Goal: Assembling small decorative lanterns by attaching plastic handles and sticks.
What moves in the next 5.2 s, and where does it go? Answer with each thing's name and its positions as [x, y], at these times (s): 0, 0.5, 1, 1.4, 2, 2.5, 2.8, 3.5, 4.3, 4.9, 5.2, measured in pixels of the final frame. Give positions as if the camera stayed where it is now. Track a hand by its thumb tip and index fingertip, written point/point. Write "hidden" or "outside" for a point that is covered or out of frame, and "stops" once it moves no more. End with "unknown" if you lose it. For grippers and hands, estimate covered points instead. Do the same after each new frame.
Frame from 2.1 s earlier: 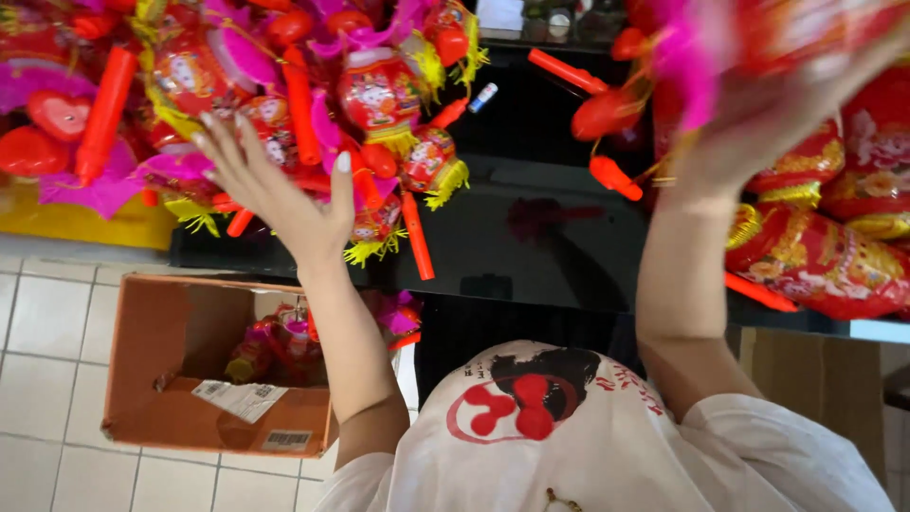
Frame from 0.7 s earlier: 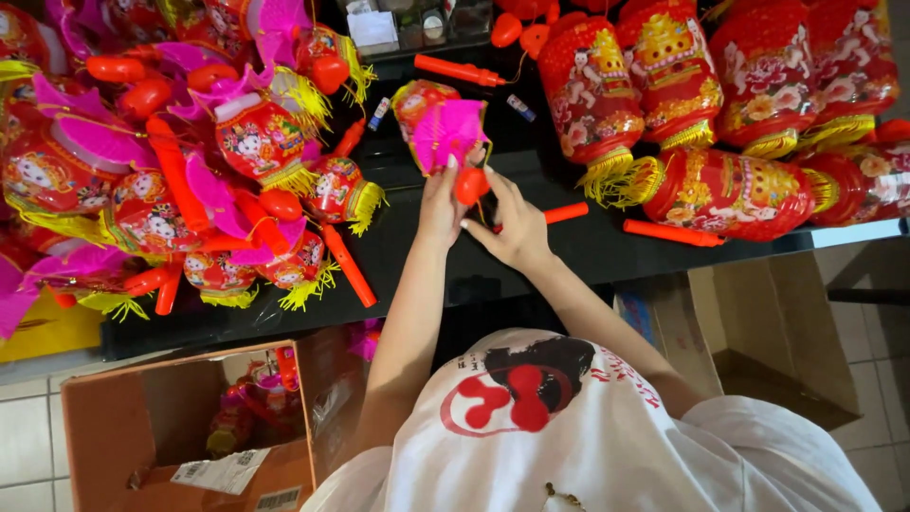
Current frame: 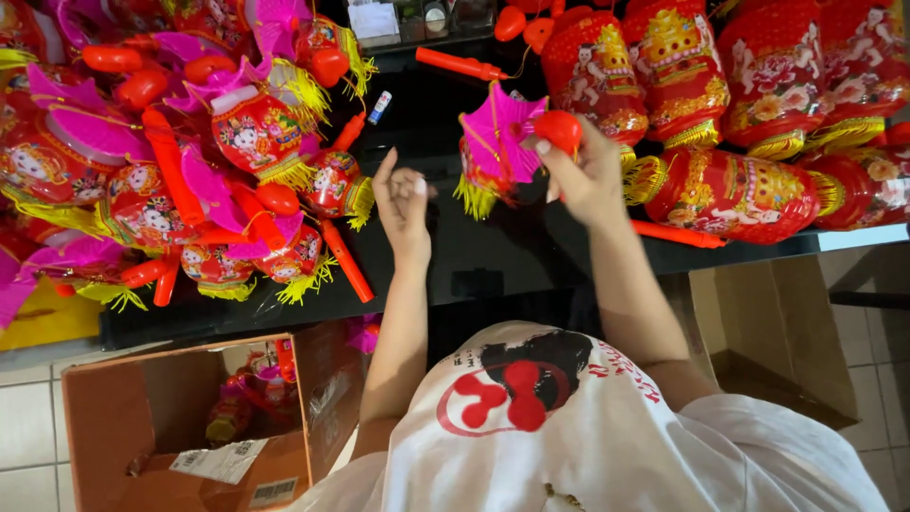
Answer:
small red lantern with pink roof: [498, 154] [501, 192] [498, 182] [495, 150] [505, 156] [514, 154] [501, 201] [462, 153] [507, 125] [468, 135] [465, 131]
red plastic lantern handle: hidden hidden [569, 178] [555, 182] [561, 184] [573, 181] [565, 185] [526, 160] [529, 187] [527, 158] [532, 161]
left hand: [420, 182]/[389, 154] [489, 193]/[488, 181] [407, 169]/[415, 167] [482, 183]/[468, 194] [471, 177]/[467, 181] [462, 203]/[440, 164] [494, 247]/[464, 146] [454, 162]/[447, 135] [491, 170]/[470, 141] [476, 165]/[471, 131] [465, 163]/[467, 129]
right hand: [540, 146]/[540, 133] [519, 163]/[531, 173] [547, 138]/[543, 142] [537, 130]/[534, 138] [542, 138]/[545, 163] [553, 126]/[564, 158] [540, 151]/[545, 172] [512, 181]/[505, 131] [540, 151]/[509, 145] [498, 176]/[500, 163] [506, 178]/[509, 170]

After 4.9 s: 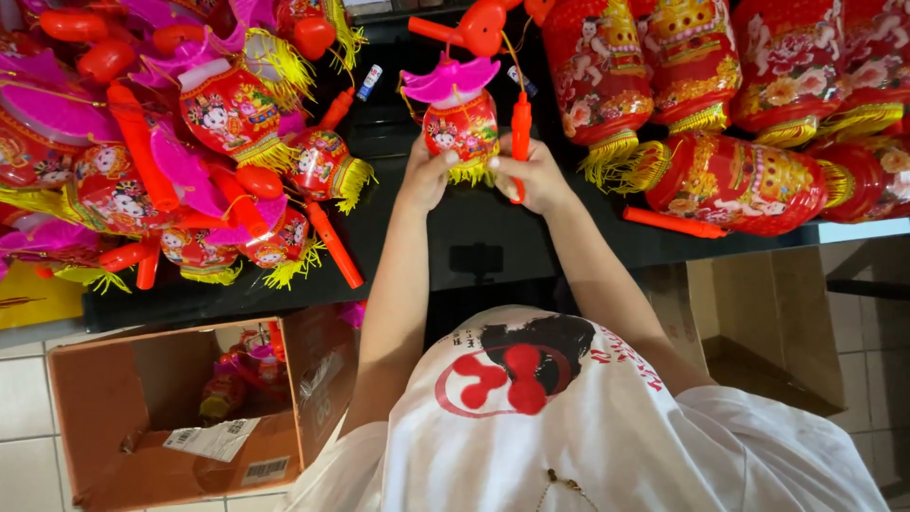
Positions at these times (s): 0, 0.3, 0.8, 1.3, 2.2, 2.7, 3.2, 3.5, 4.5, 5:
small red lantern with pink roof: [458, 121] [454, 117] [457, 122] [450, 115] [479, 119] [500, 99] [495, 104] [475, 122] [442, 124] [453, 137]
red plastic lantern handle: [520, 145] [526, 149] [522, 145] [525, 149] [532, 143] [539, 135] [541, 125] [524, 135] [513, 141] [535, 135]
left hand: [466, 154]/[461, 117] [454, 152]/[457, 115] [465, 161]/[459, 113] [459, 155]/[452, 112] [478, 176]/[467, 130] [492, 164]/[491, 144] [454, 153]/[460, 140] [425, 134]/[430, 69] [416, 136]/[424, 121] [427, 148]/[431, 117]
right hand: [490, 164]/[492, 150] [498, 167]/[501, 159] [492, 159]/[494, 147] [500, 168]/[505, 159] [514, 162]/[501, 139] [523, 144]/[505, 125] [535, 132]/[519, 143] [518, 152]/[493, 149] [504, 144]/[493, 114] [551, 117]/[511, 111]

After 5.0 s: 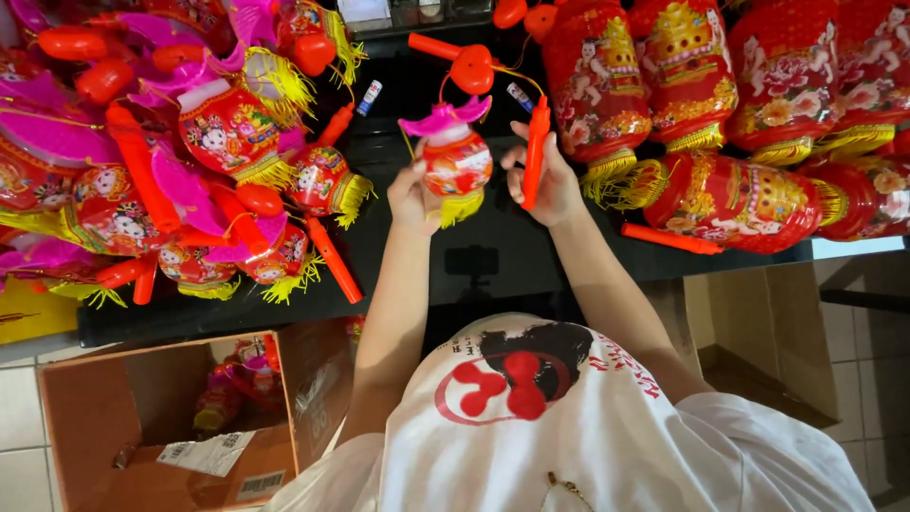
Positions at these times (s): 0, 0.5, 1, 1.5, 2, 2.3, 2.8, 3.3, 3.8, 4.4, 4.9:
small red lantern with pink roof: [455, 156] [478, 164] [489, 152] [474, 160] [420, 165] [385, 158] stops
red plastic lantern handle: [536, 152] [536, 158] [539, 183] [550, 177] [521, 154] [516, 154] [507, 162] [500, 150] [499, 144] [496, 144] [491, 143]
left hand: [428, 163]/[433, 133] [468, 200]/[439, 118] [511, 189]/[493, 144] [460, 226]/[428, 94] [447, 163]/[394, 152] [475, 194]/[461, 171] [489, 138]/[500, 114] [468, 128]/[475, 114] [466, 127]/[471, 113] [461, 128]/[467, 114] [455, 128]/[461, 113]
right hand: [552, 135]/[512, 128] [488, 205]/[493, 166] [485, 196]/[533, 129] [491, 211]/[518, 136] [529, 146]/[506, 144] [524, 152]/[505, 143] [522, 161]/[501, 162] [510, 166]/[516, 144] [514, 161]/[524, 143] [518, 158]/[529, 134] [520, 158]/[525, 135]

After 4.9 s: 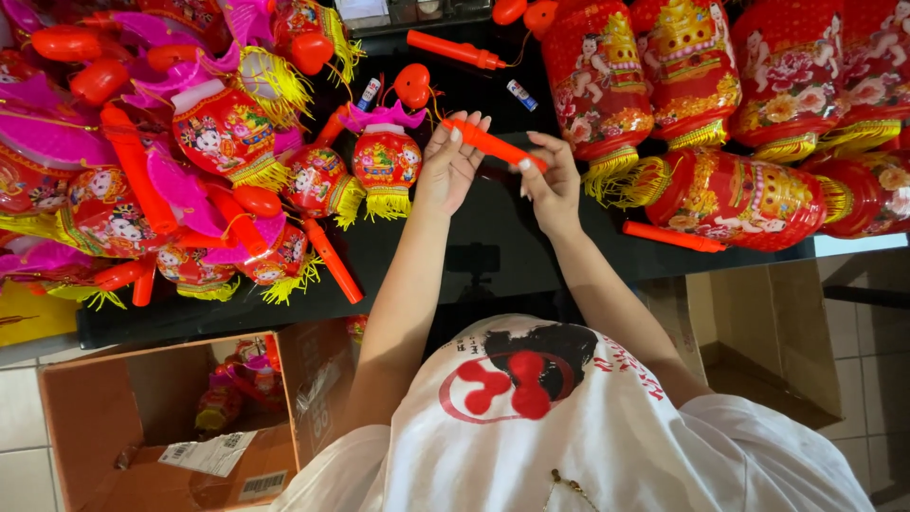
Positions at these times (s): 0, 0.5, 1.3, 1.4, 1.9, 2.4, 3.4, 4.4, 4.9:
red plastic lantern handle: [495, 145] [497, 145] [495, 148] [492, 151] [496, 150] [488, 178] [485, 158] stops
blue and white battery: [368, 94] [368, 94] [368, 94] [368, 94] [368, 94] [365, 98] [501, 106] [521, 105] [504, 121]
blue and white battery: [522, 94] [522, 94] [522, 94] [522, 94] [522, 94] [522, 94] hidden [528, 83] [537, 119]
left hand: [458, 131]/[464, 115] [458, 131]/[464, 114] [462, 132]/[467, 115] [461, 132]/[466, 115] [508, 147]/[490, 136] [488, 151]/[480, 126] [486, 149]/[470, 146] stops
right hand: [523, 160]/[529, 137] [525, 160]/[529, 143] [517, 166]/[513, 142] [511, 165]/[503, 149] [496, 170]/[507, 144] [368, 72]/[348, 77] [505, 102]/[505, 82] [525, 95]/[529, 65] [507, 114]/[510, 89]

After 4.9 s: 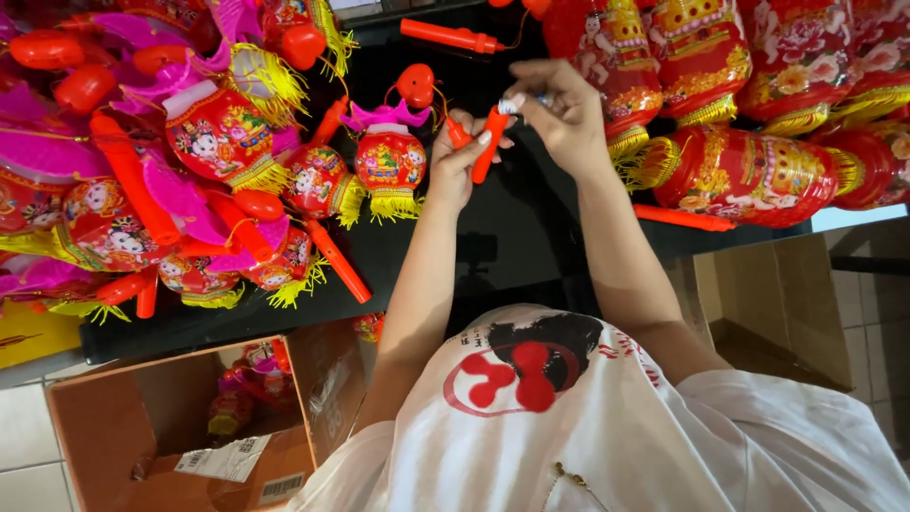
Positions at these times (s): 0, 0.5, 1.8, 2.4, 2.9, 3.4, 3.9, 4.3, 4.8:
left hand: [489, 137]/[470, 135] [499, 147]/[481, 140] [451, 110]/[455, 98] [465, 116]/[456, 90] [467, 117]/[461, 95] [470, 116]/[465, 99] [472, 120]/[466, 102] [465, 122]/[460, 98] [469, 120]/[458, 94]
right hand: [513, 97]/[515, 71] [517, 103]/[506, 92] [499, 157]/[493, 129] [502, 146]/[498, 127] [500, 148]/[503, 127] [499, 151]/[504, 131] [499, 151]/[507, 135] [502, 150]/[502, 134] [495, 157]/[504, 130]

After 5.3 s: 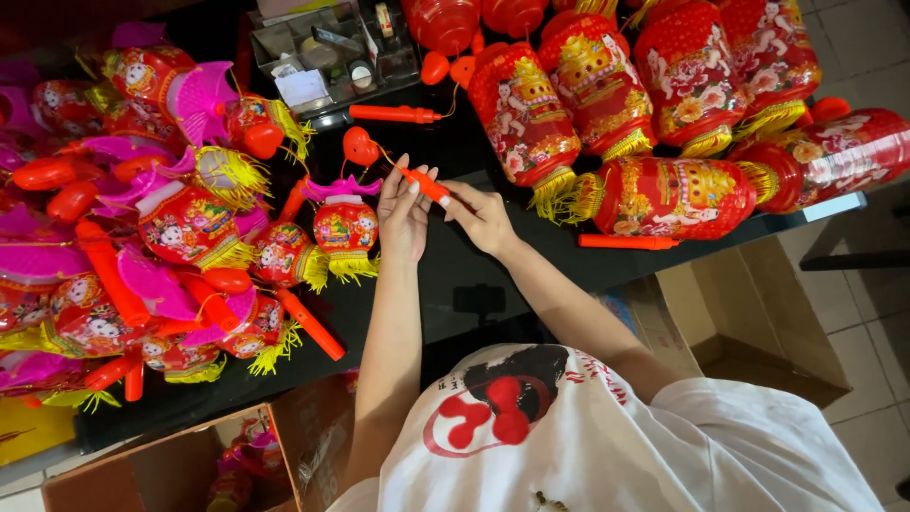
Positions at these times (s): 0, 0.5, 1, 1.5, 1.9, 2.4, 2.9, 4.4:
red plastic lantern handle: [435, 192] [437, 197] [437, 193] [440, 192] [443, 194] [453, 206] stops
left hand: [417, 187]/[405, 158] [421, 186]/[413, 165] [423, 185]/[417, 169] [426, 185]/[416, 166] [429, 188]/[427, 165] [427, 191]/[429, 169] [429, 192]/[427, 172] [440, 188]/[434, 169]
right hand: [443, 198]/[433, 184] [436, 207]/[437, 188] [438, 208]/[442, 188] [440, 209]/[443, 191] [443, 211]/[440, 187] [458, 193]/[442, 210] stops

